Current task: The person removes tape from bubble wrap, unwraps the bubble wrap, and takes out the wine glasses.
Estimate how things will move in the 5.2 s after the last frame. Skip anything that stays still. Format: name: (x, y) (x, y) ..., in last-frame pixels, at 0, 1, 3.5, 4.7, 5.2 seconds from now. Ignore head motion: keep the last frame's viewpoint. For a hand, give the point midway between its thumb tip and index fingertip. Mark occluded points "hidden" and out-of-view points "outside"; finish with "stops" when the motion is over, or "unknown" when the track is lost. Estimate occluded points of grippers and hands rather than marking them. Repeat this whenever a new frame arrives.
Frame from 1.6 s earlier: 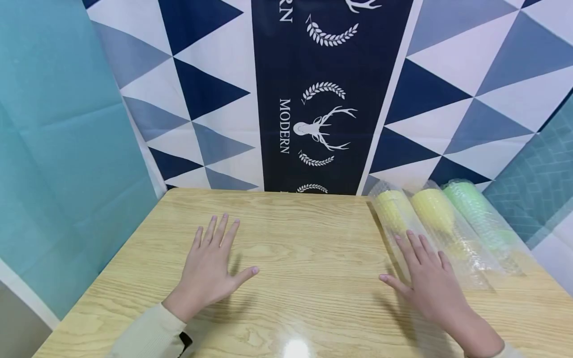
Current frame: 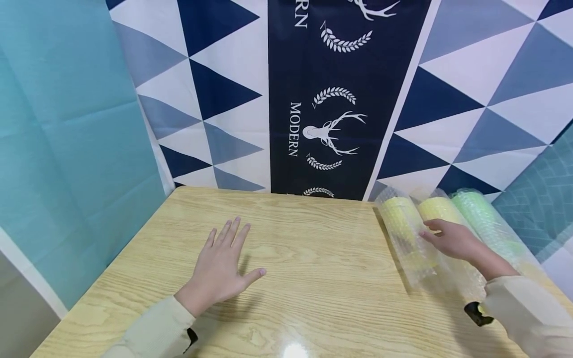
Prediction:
yellow plastic wine glass: (407, 228) (406, 228) (389, 231) (359, 235) (345, 236)
clear bubble wrap sheet: (413, 242) (410, 241) (392, 245) (362, 250) (348, 251)
left hand: (265, 246) (265, 244) (270, 235) (276, 240) (280, 243)
right hand: (432, 228) (427, 232) (407, 247) (371, 256) (358, 257)

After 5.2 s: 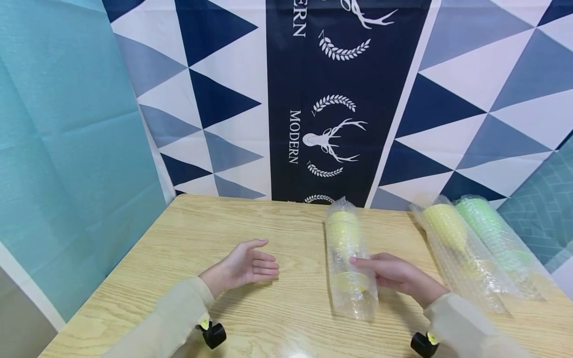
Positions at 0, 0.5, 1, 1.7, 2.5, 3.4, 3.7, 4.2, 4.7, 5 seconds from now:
yellow plastic wine glass: (346, 245) (335, 247) (327, 251) (315, 255) (310, 254) (311, 255) stops
clear bubble wrap sheet: (349, 260) (338, 262) (330, 266) (317, 272) (312, 273) (313, 273) (315, 273) stops
left hand: (280, 251) (287, 256) (296, 261) (300, 265) (316, 271) (315, 270) stops
right hand: (360, 265) (349, 270) (341, 273) (327, 277) (321, 276) (332, 237) (323, 229) (321, 230) (328, 227) (329, 228)

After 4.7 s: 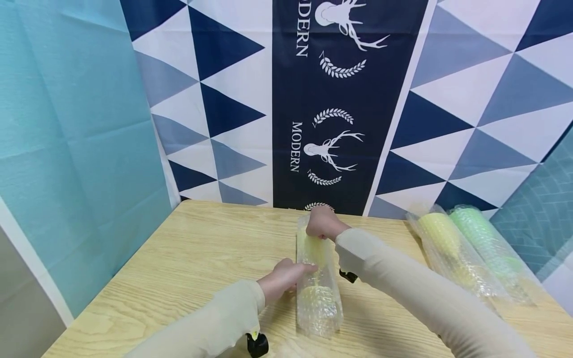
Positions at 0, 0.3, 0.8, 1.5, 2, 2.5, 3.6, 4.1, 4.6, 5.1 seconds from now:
left hand: (316, 268) (315, 267) (315, 270) (313, 262) (312, 259) (303, 257) (302, 257) (302, 261) (298, 259) (293, 251)
right hand: (326, 231) (328, 231) (330, 233) (324, 235) (324, 234) (342, 237) (352, 256) (353, 283) (351, 301) (351, 301)

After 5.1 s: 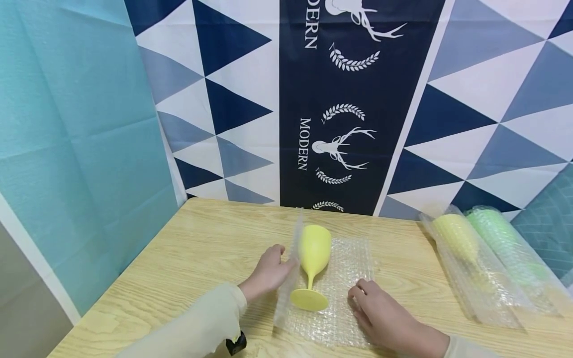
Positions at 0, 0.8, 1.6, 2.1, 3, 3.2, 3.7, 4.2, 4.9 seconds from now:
left hand: (300, 253) (309, 287) (290, 306) (295, 310) (296, 310) (294, 308) (292, 304) (300, 286) (315, 248)

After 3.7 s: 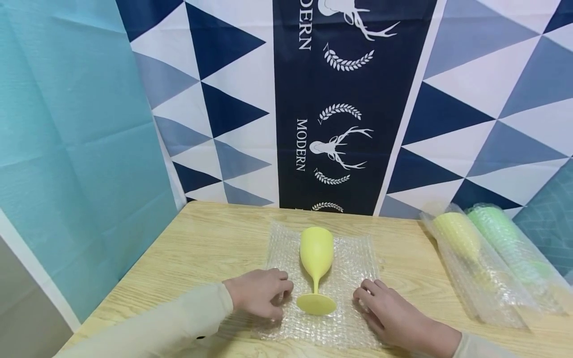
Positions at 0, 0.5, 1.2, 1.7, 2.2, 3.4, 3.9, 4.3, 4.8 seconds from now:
left hand: (291, 307) (299, 288) (314, 250) (321, 238) (331, 241) (339, 238) (344, 235) (339, 234) (330, 238)

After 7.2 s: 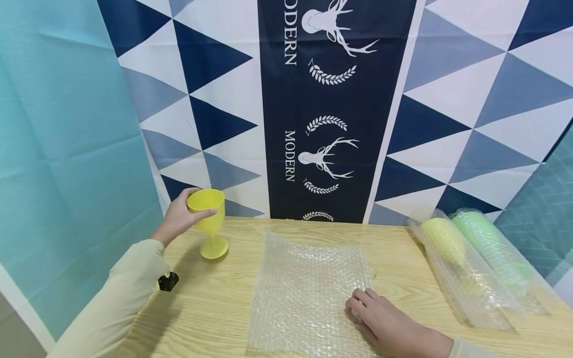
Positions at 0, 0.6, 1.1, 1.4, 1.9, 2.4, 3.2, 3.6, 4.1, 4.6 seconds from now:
left hand: (216, 199) (208, 201) (204, 205) (207, 217) (218, 254) (243, 268) (287, 305) (284, 321) stops
right hand: (360, 319) (359, 319) (359, 319) (359, 320) (359, 318) (360, 318) (360, 320) (359, 318) (360, 316) (373, 295)

